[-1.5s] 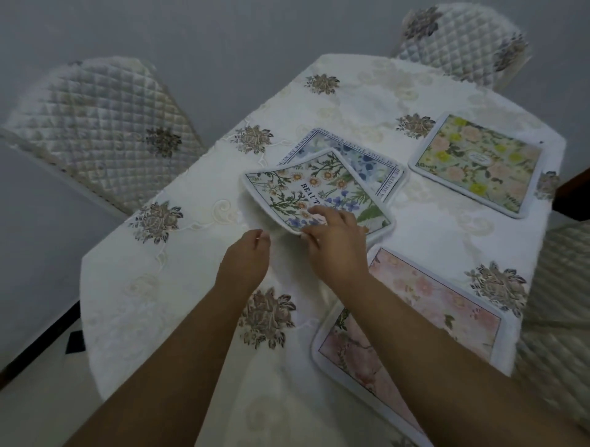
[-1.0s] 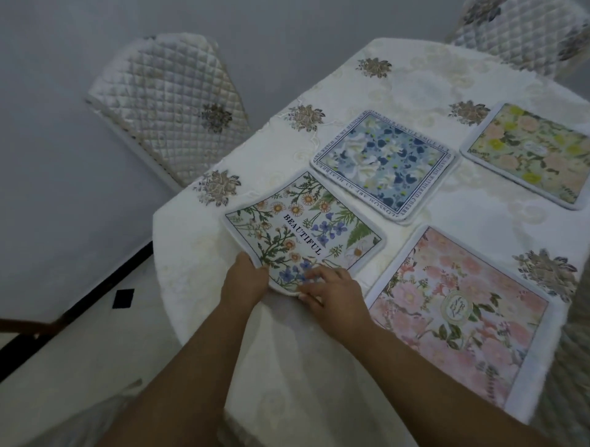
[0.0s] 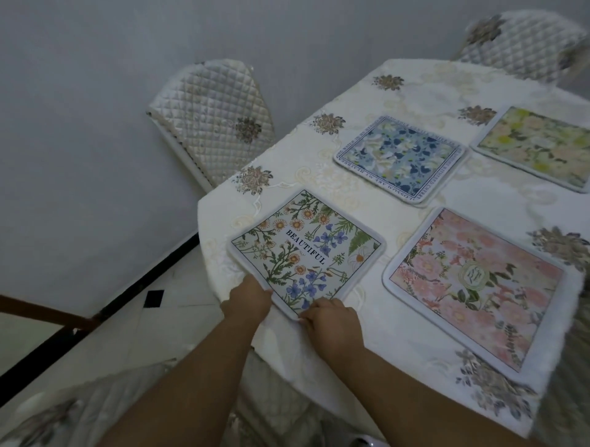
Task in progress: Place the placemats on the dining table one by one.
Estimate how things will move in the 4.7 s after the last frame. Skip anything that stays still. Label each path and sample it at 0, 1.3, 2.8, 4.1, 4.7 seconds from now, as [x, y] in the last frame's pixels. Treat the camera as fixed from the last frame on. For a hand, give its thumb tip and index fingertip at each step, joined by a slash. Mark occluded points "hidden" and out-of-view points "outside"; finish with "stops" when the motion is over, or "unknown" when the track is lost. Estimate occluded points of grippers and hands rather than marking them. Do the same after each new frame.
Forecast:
green wildflower placemat with BEAUTIFUL lettering: [307, 251] [292, 264] [308, 264] [316, 266] [316, 266]
left hand: [271, 287]/[258, 282] [264, 322]/[279, 295] [261, 266]/[262, 241] [339, 235]/[347, 217] [286, 234]/[290, 207]
right hand: [304, 317]/[300, 315] [282, 328]/[301, 305] [293, 314]/[324, 310] [354, 240]/[380, 235] [319, 263]/[355, 257]

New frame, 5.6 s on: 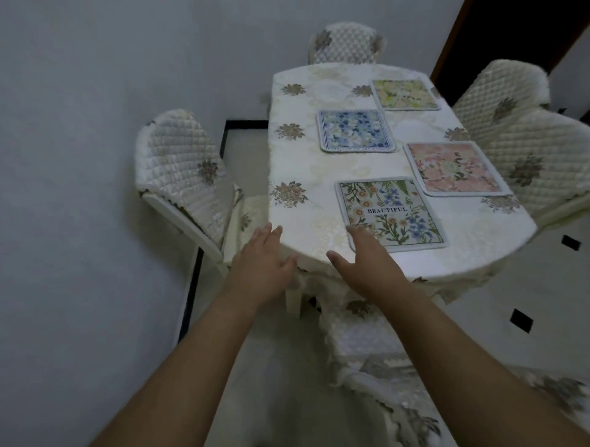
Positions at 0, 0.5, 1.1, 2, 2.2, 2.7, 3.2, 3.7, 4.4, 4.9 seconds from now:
blue floral placemat: [355, 130] [355, 130] [355, 130] [355, 127] [353, 119] [334, 143] [315, 162] [310, 162] [313, 169] [313, 169]
left hand: [295, 252]/[278, 223] [266, 197]/[255, 170] [301, 133]/[295, 119] [330, 142]/[332, 142] [333, 125]/[331, 131] [305, 135]/[305, 135] [281, 154]/[284, 143] [292, 144]/[292, 131] [328, 121]/[324, 120] [338, 104]/[335, 109]
right hand: [329, 250]/[350, 223] [307, 204]/[329, 184] [323, 137]/[336, 132] [344, 142]/[354, 141] [344, 139]/[352, 130] [326, 156]/[321, 152] [308, 170]/[302, 167] [324, 141]/[341, 133] [365, 134]/[376, 132] [362, 147]/[365, 134]

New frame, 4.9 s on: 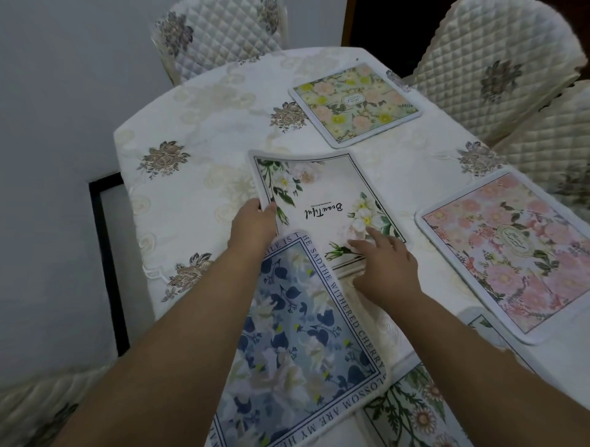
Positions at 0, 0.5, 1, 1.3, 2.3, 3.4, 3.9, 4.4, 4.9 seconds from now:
white floral placemat with dark backing: [324, 209] [317, 179] [303, 201] [331, 212] outside hidden hidden hidden hidden
left hand: [273, 200]/[271, 206] [268, 152]/[276, 168] [306, 230]/[301, 226] [284, 221]/[295, 203] outside/[413, 386] unknown
right hand: [361, 280]/[350, 241] [366, 229]/[362, 216] [350, 221]/[346, 216] [379, 233]/[371, 221] outside unknown

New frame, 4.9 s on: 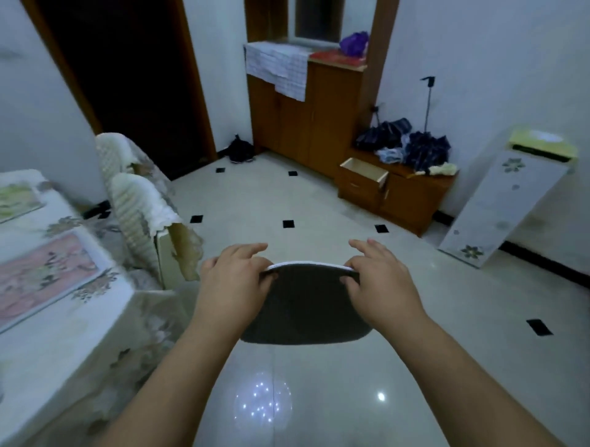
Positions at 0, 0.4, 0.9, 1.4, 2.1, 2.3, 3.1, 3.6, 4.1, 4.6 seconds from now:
white floral placemat with dark backing: [306, 302] [288, 208] [236, 151] [202, 109] [151, 76] [124, 69] [14, 92] outside outside outside
left hand: [273, 273]/[271, 270] [259, 199]/[254, 199] [214, 147]/[212, 148] [182, 103]/[180, 104] [134, 71]/[132, 71] [106, 65]/[105, 68] outside outside outside outside
right hand: [342, 273]/[340, 266] [307, 180]/[302, 180] [249, 132]/[248, 135] [209, 96]/[207, 97] [154, 65]/[153, 66] [127, 58]/[126, 60] [7, 80]/[5, 83] outside outside outside

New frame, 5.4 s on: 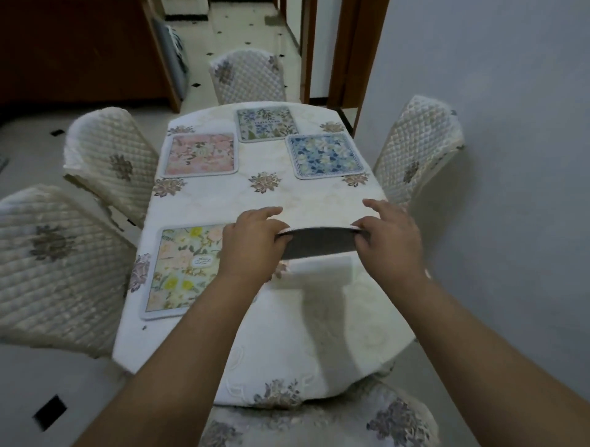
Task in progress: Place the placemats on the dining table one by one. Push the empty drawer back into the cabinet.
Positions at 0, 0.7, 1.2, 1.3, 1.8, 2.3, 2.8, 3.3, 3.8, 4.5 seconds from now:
white floral placemat with dark backing: [318, 241] [320, 287] stops
left hand: [287, 236]/[288, 231] [292, 334]/[299, 323] [335, 319]/[325, 293] [339, 331]/[329, 307] [297, 317]/[280, 299] [315, 261]/[310, 244] [305, 256]/[278, 243] [310, 257]/[293, 239] [273, 267]/[244, 249] outside
right hand: [363, 237]/[356, 231] [349, 323]/[340, 317] [341, 326]/[342, 302] [344, 333]/[345, 308] [355, 310]/[366, 292] [323, 260]/[328, 243] [335, 251]/[347, 238] [331, 250]/[340, 239] [304, 248]/[315, 225] outside

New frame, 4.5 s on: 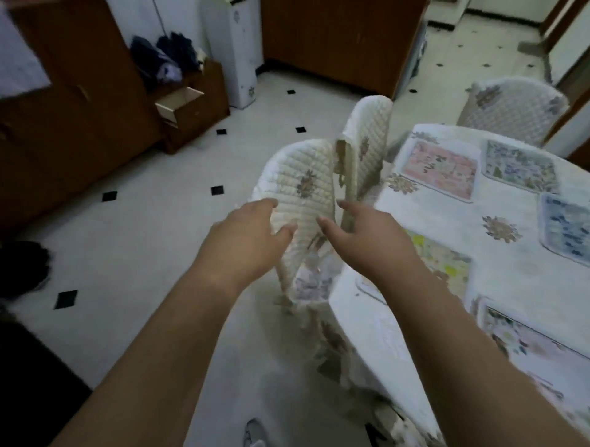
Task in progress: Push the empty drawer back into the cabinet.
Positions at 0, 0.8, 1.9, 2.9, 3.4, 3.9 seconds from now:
left hand: [297, 218]/[277, 195] [85, 134]/[69, 127] [94, 21]/[92, 18] [151, 1]/[147, 2] [149, 10]/[140, 8] [163, 64]/[152, 63]
right hand: [320, 213]/[337, 194] [108, 122]/[126, 110] [116, 20]/[132, 18] outside [159, 9]/[160, 10] [173, 63]/[172, 60]

